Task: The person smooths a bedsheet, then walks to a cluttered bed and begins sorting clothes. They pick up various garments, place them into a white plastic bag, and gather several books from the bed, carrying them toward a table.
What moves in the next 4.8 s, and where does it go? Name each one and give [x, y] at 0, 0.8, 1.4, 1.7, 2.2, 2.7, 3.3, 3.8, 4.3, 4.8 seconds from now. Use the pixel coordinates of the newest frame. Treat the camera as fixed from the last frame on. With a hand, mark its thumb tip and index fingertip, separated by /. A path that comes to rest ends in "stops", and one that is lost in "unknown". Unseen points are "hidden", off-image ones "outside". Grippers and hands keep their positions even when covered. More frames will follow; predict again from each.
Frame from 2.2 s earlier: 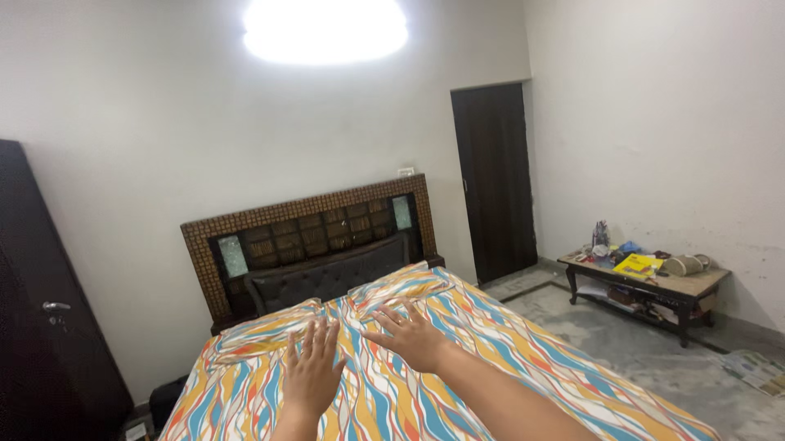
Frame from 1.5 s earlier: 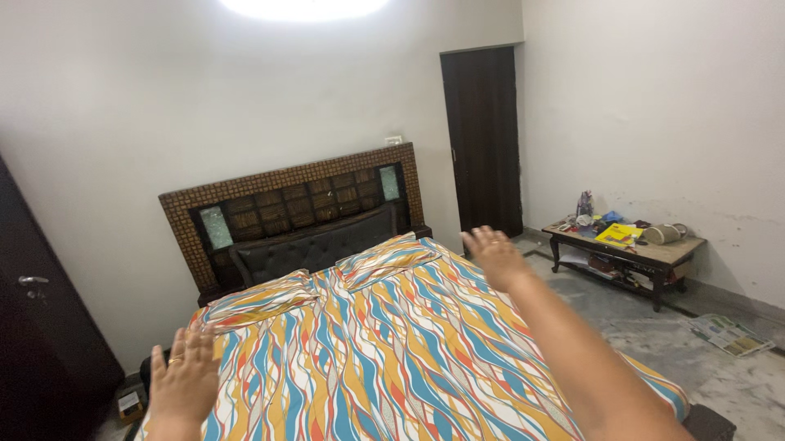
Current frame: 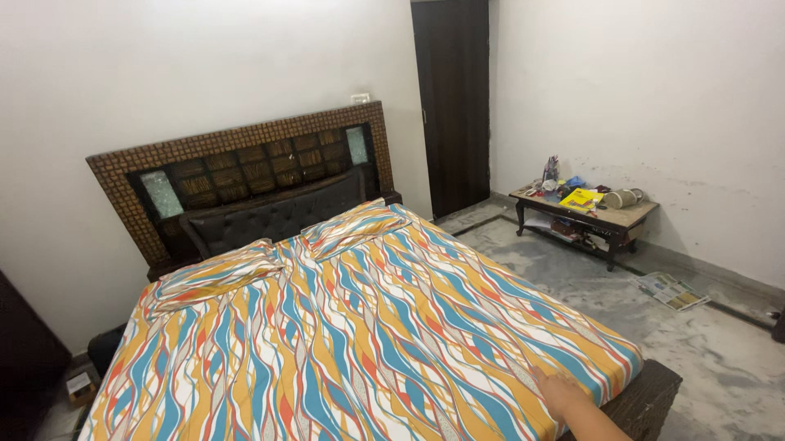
left hand: [217, 431]/[189, 416] outside/[310, 414] outside/[349, 437] outside outside outside outside outside [446, 402]/[415, 381] [490, 311]/[464, 304]
right hand: [556, 398]/[536, 366] [407, 429]/[375, 393] outside/[392, 431] outside outside/[436, 439] [437, 421]/[408, 389] [455, 421]/[420, 396] [534, 377]/[504, 354] [606, 345]/[575, 324] [640, 282]/[613, 262]

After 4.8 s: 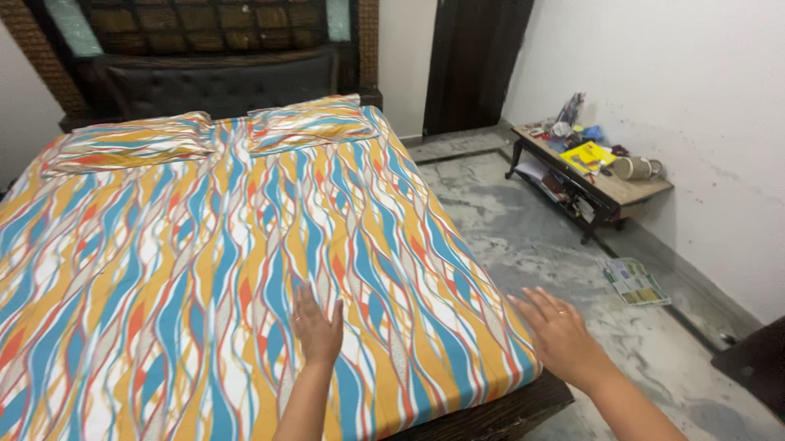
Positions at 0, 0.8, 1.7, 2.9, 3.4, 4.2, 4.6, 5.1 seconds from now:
crumpled white cloth: [562, 129] [562, 129] [562, 129] [562, 129] [562, 129] [565, 101] [574, 63] [590, 93]
left hand: [340, 303]/[306, 284] [506, 264]/[475, 253] [516, 150]/[497, 140] [480, 79]/[471, 73] [505, 83]/[498, 79] [521, 79]/[522, 76] [555, 67]/[567, 51] [588, 88]/[611, 83]
right hand: [537, 334]/[513, 295] [719, 266]/[697, 249] [616, 185]/[602, 174] [537, 102]/[535, 93] [552, 112]/[546, 112] [556, 101]/[556, 99] [563, 65]/[569, 60] [570, 88]/[581, 81]

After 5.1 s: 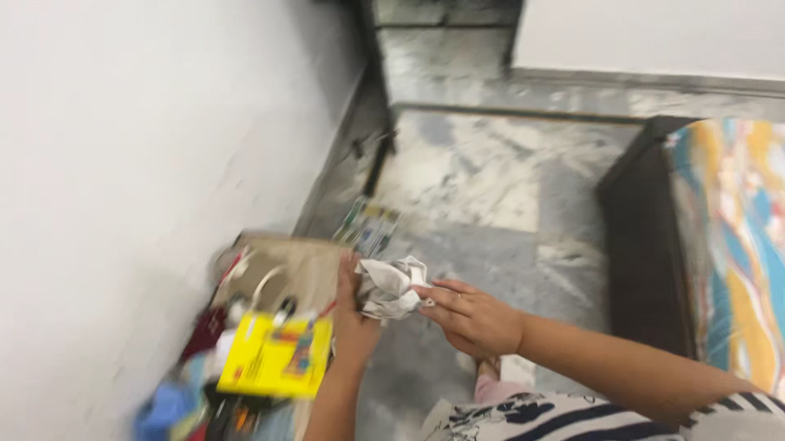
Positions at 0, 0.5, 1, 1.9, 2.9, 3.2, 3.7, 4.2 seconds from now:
crumpled white cloth: [392, 288] [528, 156] [557, 41] outside outside outside outside outside
left hand: [388, 298]/[346, 254] [532, 160]/[538, 142] outside/[576, 4] outside outside outside outside outside
right hand: [447, 326]/[422, 308] [570, 152]/[574, 114] [537, 94]/[535, 86] outside outside outside outside outside

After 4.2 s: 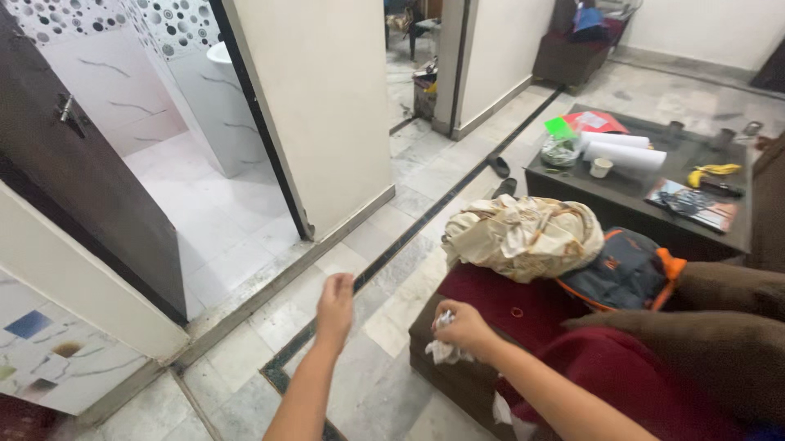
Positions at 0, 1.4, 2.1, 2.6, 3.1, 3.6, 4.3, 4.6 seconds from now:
crumpled white cloth: [446, 341] [430, 112] [458, 61] [463, 37] [411, 20] [397, 9] [418, 4] [426, 11]
left hand: [345, 278]/[348, 278] [374, 86]/[368, 88] [421, 55]/[418, 55] [411, 42]/[405, 43] [378, 39]/[372, 43] [379, 18]/[378, 22] [375, 5]/[374, 7] [368, 3]/[366, 3]
right hand: [433, 336]/[434, 328] [420, 94]/[423, 105] [451, 54]/[453, 59] [455, 32]/[457, 36] [404, 18]/[405, 20] [390, 6]/[391, 9] [417, 3]/[419, 2] [427, 6]/[431, 6]

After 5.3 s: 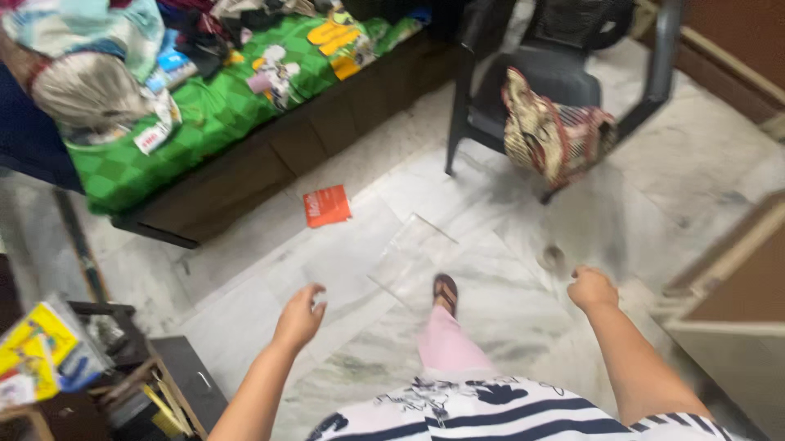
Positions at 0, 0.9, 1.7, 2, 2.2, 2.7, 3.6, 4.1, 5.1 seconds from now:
black duffel bag: outside outside outside outside outside outside outside [608, 55] [645, 99]
dark plastic chair: [552, 86] [552, 86] [552, 86] [552, 86] [552, 86] [552, 86] [552, 86] [552, 86] [589, 41]
left hand: [325, 304]/[322, 288] [251, 96]/[250, 85] outside outside outside outside/[329, 1] outside outside/[501, 7] [412, 8]/[408, 17]
right hand: [575, 287]/[575, 271] [391, 34]/[386, 34] outside outside outside outside outside unknown

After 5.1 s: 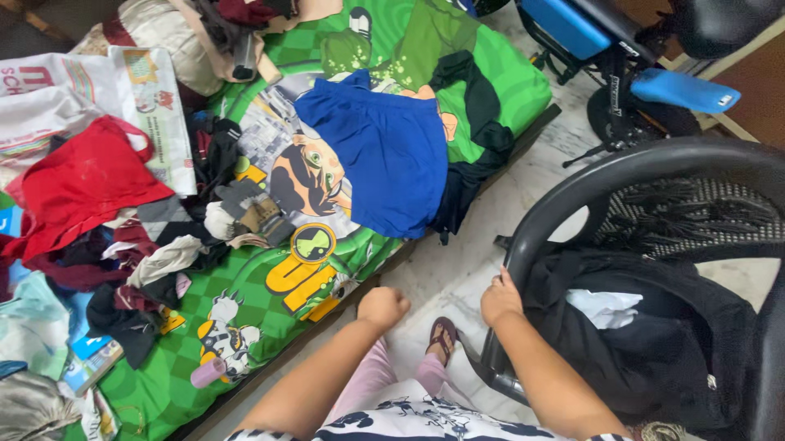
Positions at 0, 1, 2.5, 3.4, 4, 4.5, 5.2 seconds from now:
dark plastic chair: [650, 251] [745, 293] [733, 323] [733, 323] [733, 323] hidden hidden
blue shorts bunched with a black garment: [383, 153] [383, 153] [409, 133] outside outside hidden hidden
left hand: [406, 303]/[401, 303] [400, 273]/[395, 272] [425, 196]/[413, 138] outside [575, 209]/[573, 171] [371, 168]/[356, 137] [314, 258]/[288, 252]
right hand: [487, 300]/[490, 297] [610, 349]/[608, 342] [454, 180]/[445, 168] outside [742, 204]/outside [456, 106]/[452, 65] [362, 129]/[340, 127]

